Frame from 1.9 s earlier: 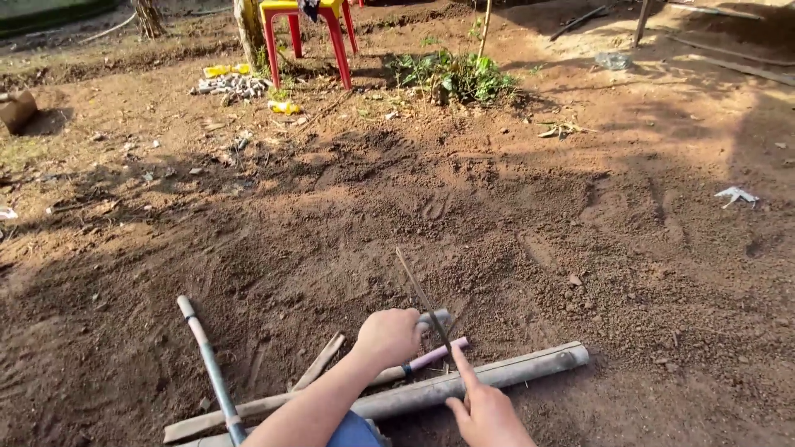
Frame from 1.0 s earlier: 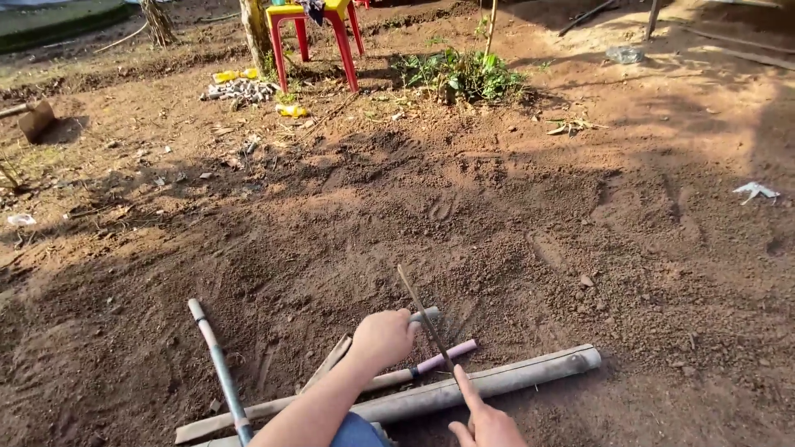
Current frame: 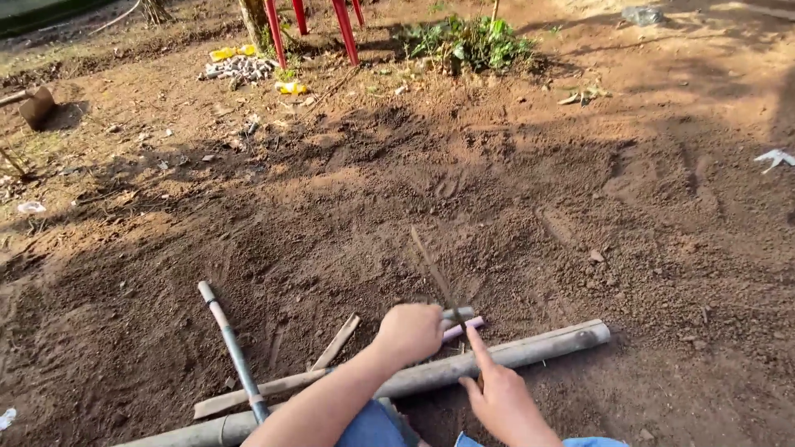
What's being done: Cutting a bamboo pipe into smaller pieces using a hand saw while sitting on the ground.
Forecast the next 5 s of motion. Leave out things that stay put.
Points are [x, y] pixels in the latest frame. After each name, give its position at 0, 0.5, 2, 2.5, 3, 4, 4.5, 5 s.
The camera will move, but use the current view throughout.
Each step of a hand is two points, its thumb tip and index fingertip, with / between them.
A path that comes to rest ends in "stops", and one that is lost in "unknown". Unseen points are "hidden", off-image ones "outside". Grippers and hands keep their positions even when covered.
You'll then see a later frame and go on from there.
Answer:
thin hand saw: [447, 296] [448, 299] [441, 315] [442, 316] [440, 326] [447, 303] [444, 315] [452, 321]
thin gray-tipped bamboo pipe: [450, 315] [445, 314] [425, 299] [427, 301] [420, 306] [441, 308] [427, 299] [429, 291]
left hand: [442, 323]/[426, 326] [438, 320]/[424, 323] [421, 305]/[406, 317] [423, 308]/[408, 317] [418, 311]/[402, 322] [436, 316]/[420, 319] [424, 300]/[408, 318] [426, 298]/[412, 308]
right hand: [469, 385]/[474, 325] [467, 391]/[474, 334] [464, 403]/[471, 345] [467, 403]/[473, 345] [464, 417]/[469, 355] [471, 390]/[475, 331] [467, 402]/[472, 346] [476, 411]/[482, 361]

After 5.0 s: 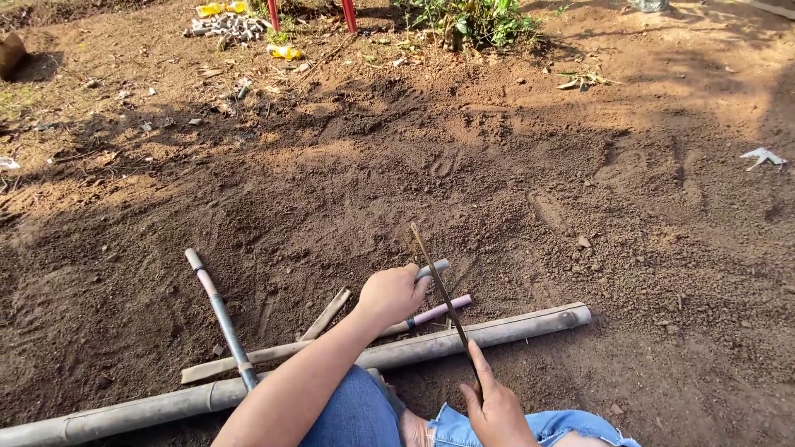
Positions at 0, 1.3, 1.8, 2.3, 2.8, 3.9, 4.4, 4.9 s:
thin hand saw: [447, 302] [464, 314] [459, 326] [460, 319] [453, 304] [453, 312] [453, 318] [457, 323]
thin gray-tipped bamboo pipe: [426, 271] [431, 271] [427, 269] [422, 264] [418, 259] [407, 252] stops
left hand: [423, 277]/[408, 286] [429, 278]/[417, 286] [422, 274]/[411, 284] [418, 271]/[405, 281] [416, 265]/[403, 278] [405, 259]/[394, 271] [400, 260]/[391, 266] [398, 261]/[390, 270]
right hand: [465, 390]/[475, 342] [493, 363]/[475, 350] [488, 375]/[475, 354] [488, 378]/[479, 349] [495, 379]/[484, 353] [498, 381]/[487, 355] [491, 384]/[482, 359] [501, 395]/[490, 362]

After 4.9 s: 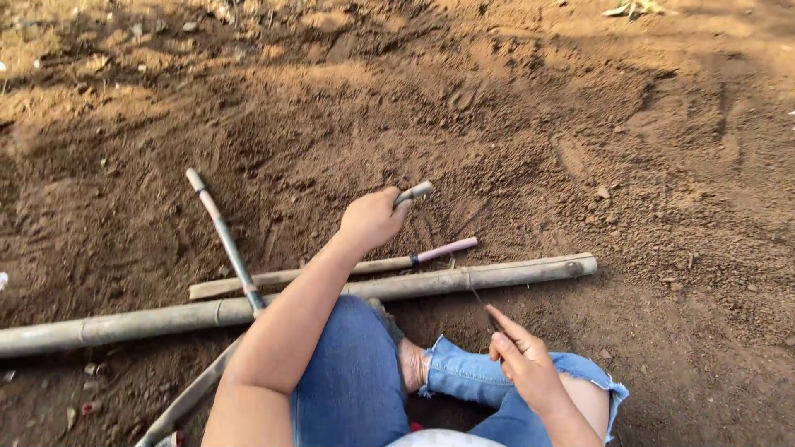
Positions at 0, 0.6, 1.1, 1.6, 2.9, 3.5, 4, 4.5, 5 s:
thin hand saw: [460, 268] [459, 259] [450, 246] [458, 240] [455, 248] [451, 249] [448, 247] stops
thin gray-tipped bamboo pipe: [407, 195] [408, 191] [429, 209] [421, 201] stops
left hand: [404, 202]/[394, 210] [406, 197]/[396, 207] [423, 217]/[412, 227] [418, 204]/[403, 220] [415, 208]/[400, 216] [412, 213]/[399, 223] [411, 210]/[395, 219] [410, 208]/[395, 213] [415, 212]/[398, 217]
right hand: [497, 339]/[489, 307] [504, 344]/[500, 312] [491, 341]/[487, 301] [496, 336]/[493, 295] [493, 341]/[490, 299] [493, 340]/[488, 299] [490, 336]/[484, 295] [490, 340]/[485, 299] [486, 333]/[480, 293]

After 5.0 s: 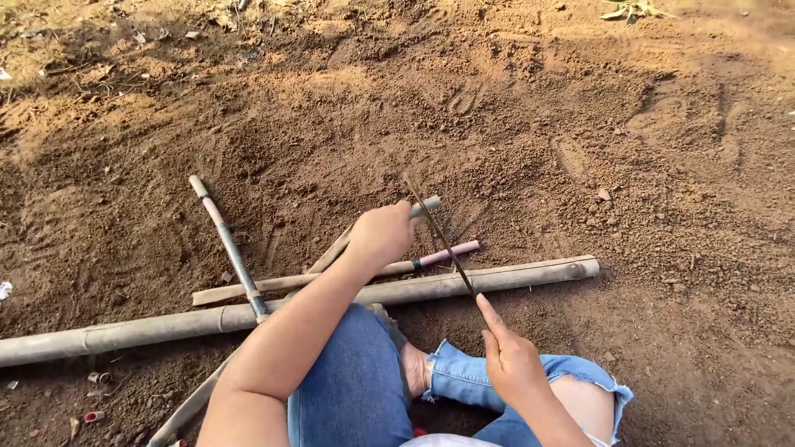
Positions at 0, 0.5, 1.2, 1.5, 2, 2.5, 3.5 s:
thin gray-tipped bamboo pipe: [419, 209] [413, 199] [437, 225] [413, 202] stops
left hand: [415, 216]/[399, 222] [410, 208]/[399, 218] [433, 236]/[414, 239] [410, 211]/[396, 220] [410, 212]/[401, 220] [410, 213]/[397, 221] [409, 215]/[395, 226]
right hand: [487, 337]/[480, 297] [487, 331]/[481, 289] [483, 325]/[477, 283] stops

